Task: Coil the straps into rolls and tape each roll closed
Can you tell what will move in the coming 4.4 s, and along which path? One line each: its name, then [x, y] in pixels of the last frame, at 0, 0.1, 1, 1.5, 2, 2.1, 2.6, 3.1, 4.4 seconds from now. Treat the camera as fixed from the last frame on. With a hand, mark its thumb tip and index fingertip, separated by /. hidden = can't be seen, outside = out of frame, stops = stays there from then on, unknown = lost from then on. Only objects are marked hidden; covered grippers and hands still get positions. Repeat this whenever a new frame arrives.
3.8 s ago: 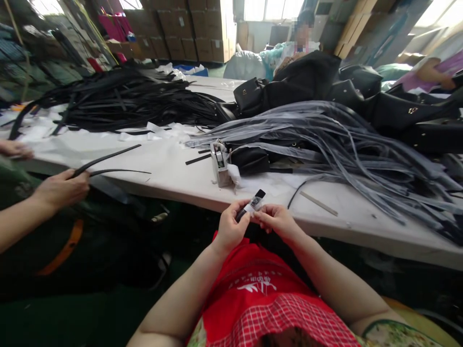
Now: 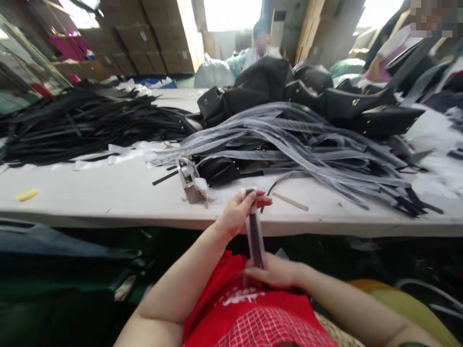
black strap in translucent sleeve: [255, 236] [277, 227] [281, 212] [280, 223] [277, 220] [270, 208] [282, 224] [286, 260] [267, 272]
narrow white paper strip: [291, 201] [291, 201] [291, 201] [291, 201] [291, 201] [291, 201] [291, 201] [291, 201] [279, 273]
left hand: [259, 201]/[264, 215] [272, 211]/[272, 225] [281, 211]/[292, 222] [272, 203]/[290, 224] [268, 196]/[285, 226] [258, 183]/[279, 203] [278, 210]/[278, 239] [276, 235]/[278, 236] [267, 251]/[272, 260]
right hand: [258, 259]/[257, 270] [277, 232]/[277, 255] [269, 257]/[266, 260] [272, 249]/[268, 244] [277, 237]/[273, 228] [264, 249]/[261, 251] [290, 220]/[289, 216] [276, 260]/[275, 256] [284, 270]/[292, 278]

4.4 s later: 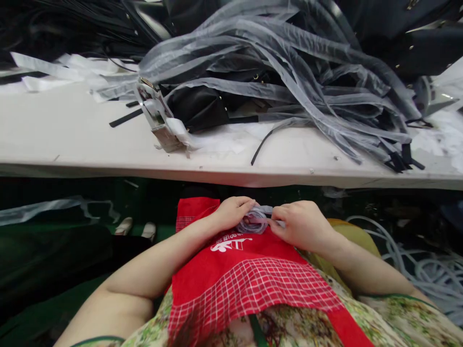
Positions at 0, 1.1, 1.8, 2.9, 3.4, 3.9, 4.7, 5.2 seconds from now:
black strap in translucent sleeve: [254, 220] [256, 223] [253, 222] [204, 205] [193, 210] [168, 189] [191, 176] [259, 190]
narrow white paper strip: [265, 221] [265, 211] [263, 207] [171, 207] [151, 213] [120, 194] [177, 173] hidden
small piece of clear tape: hidden hidden hidden hidden [152, 127] [169, 177] hidden hidden
left hand: [255, 202]/[259, 209] [260, 219]/[260, 224] [256, 212]/[251, 213] [205, 205]/[206, 193] [192, 207]/[195, 199] [175, 190]/[174, 180] unknown
right hand: [271, 219]/[277, 224] [258, 198]/[261, 206] [258, 210]/[256, 209] [190, 146]/[184, 144] [149, 124]/[157, 131] [166, 174]/[177, 180] [186, 190]/[190, 190] [259, 204]/[262, 204]

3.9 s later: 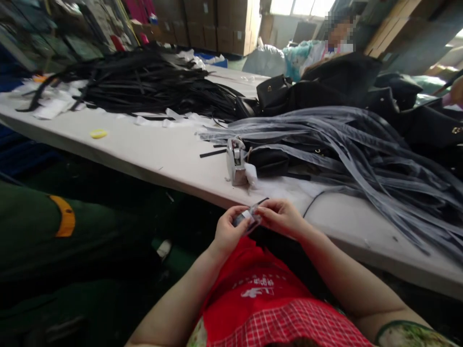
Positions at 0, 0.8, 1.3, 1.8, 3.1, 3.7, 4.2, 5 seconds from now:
black strap in translucent sleeve: [247, 219] [271, 214] [316, 247] hidden hidden hidden hidden hidden
black strap in translucent sleeve: hidden hidden hidden hidden [424, 296] [326, 259] [325, 241] [343, 238]
narrow white paper strip: [247, 215] [269, 209] hidden hidden hidden hidden hidden hidden
right hand: [257, 208]/[255, 214] [271, 226]/[262, 225] [317, 264]/[319, 265] outside unknown

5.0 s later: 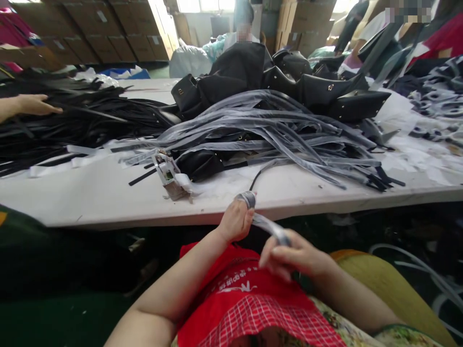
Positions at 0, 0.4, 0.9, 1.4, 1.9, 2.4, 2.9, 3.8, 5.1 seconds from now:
black strap in translucent sleeve: [255, 212] [263, 209] [272, 221] [261, 203] [258, 209] [251, 190] [259, 201] [262, 259] [234, 257]
left hand: [256, 210]/[257, 204] [254, 197]/[277, 210] [270, 207]/[272, 241] [250, 181]/[268, 205] [270, 217]/[257, 217] [246, 162]/[259, 186] [268, 210]/[257, 217] [260, 244]/[261, 231] [231, 239]/[240, 243]
right hand: [268, 242]/[260, 260] [255, 238]/[253, 242] [285, 213]/[273, 205] [276, 222]/[270, 212] [288, 220]/[278, 226] [269, 220]/[264, 211] [277, 207]/[279, 213] [260, 260]/[261, 253] [242, 170]/[242, 175]

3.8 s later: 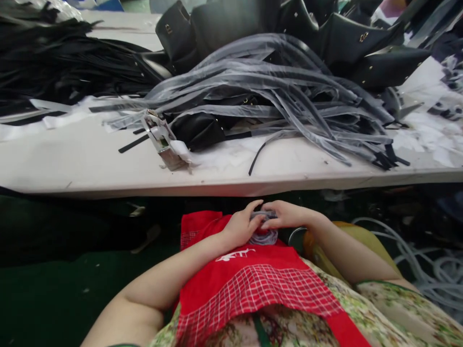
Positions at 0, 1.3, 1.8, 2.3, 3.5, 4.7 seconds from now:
black strap in translucent sleeve: [263, 227] [236, 225] [236, 220] [237, 216] [244, 220] [238, 226]
left hand: [262, 215]/[263, 203] [233, 209]/[241, 212] unknown
right hand: [261, 228]/[261, 222] [246, 140]/[246, 145] unknown

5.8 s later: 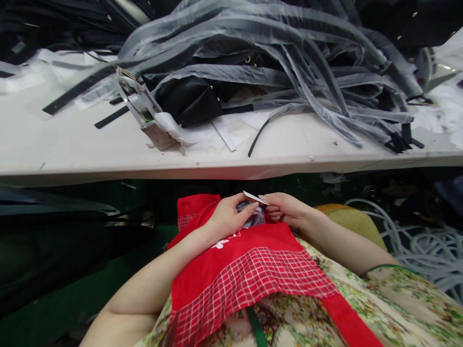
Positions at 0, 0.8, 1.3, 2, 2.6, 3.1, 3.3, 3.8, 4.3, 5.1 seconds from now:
narrow white paper strip: [255, 198] [253, 199] [253, 199] [262, 200] [256, 199] [253, 197] [253, 196] [262, 201] [260, 204] [248, 213]
narrow white paper strip: hidden hidden hidden hidden hidden hidden hidden [263, 202] [273, 147] [273, 147]
left hand: [256, 204]/[259, 201] [261, 204]/[257, 203] [261, 204]/[257, 204] [260, 203]/[259, 206] [260, 202]/[257, 205] [260, 203]/[257, 203] [259, 203]/[257, 202] [255, 199]/[255, 202] [240, 196]/[249, 200] [240, 202]/[250, 202]
right hand: [259, 197]/[266, 205] [259, 196]/[266, 207] [257, 198]/[264, 207] [264, 201]/[267, 211] [259, 200]/[262, 208] [261, 193]/[262, 207] [260, 204]/[263, 212] [263, 190]/[267, 198] [263, 205]/[270, 206] [251, 214]/[257, 214]

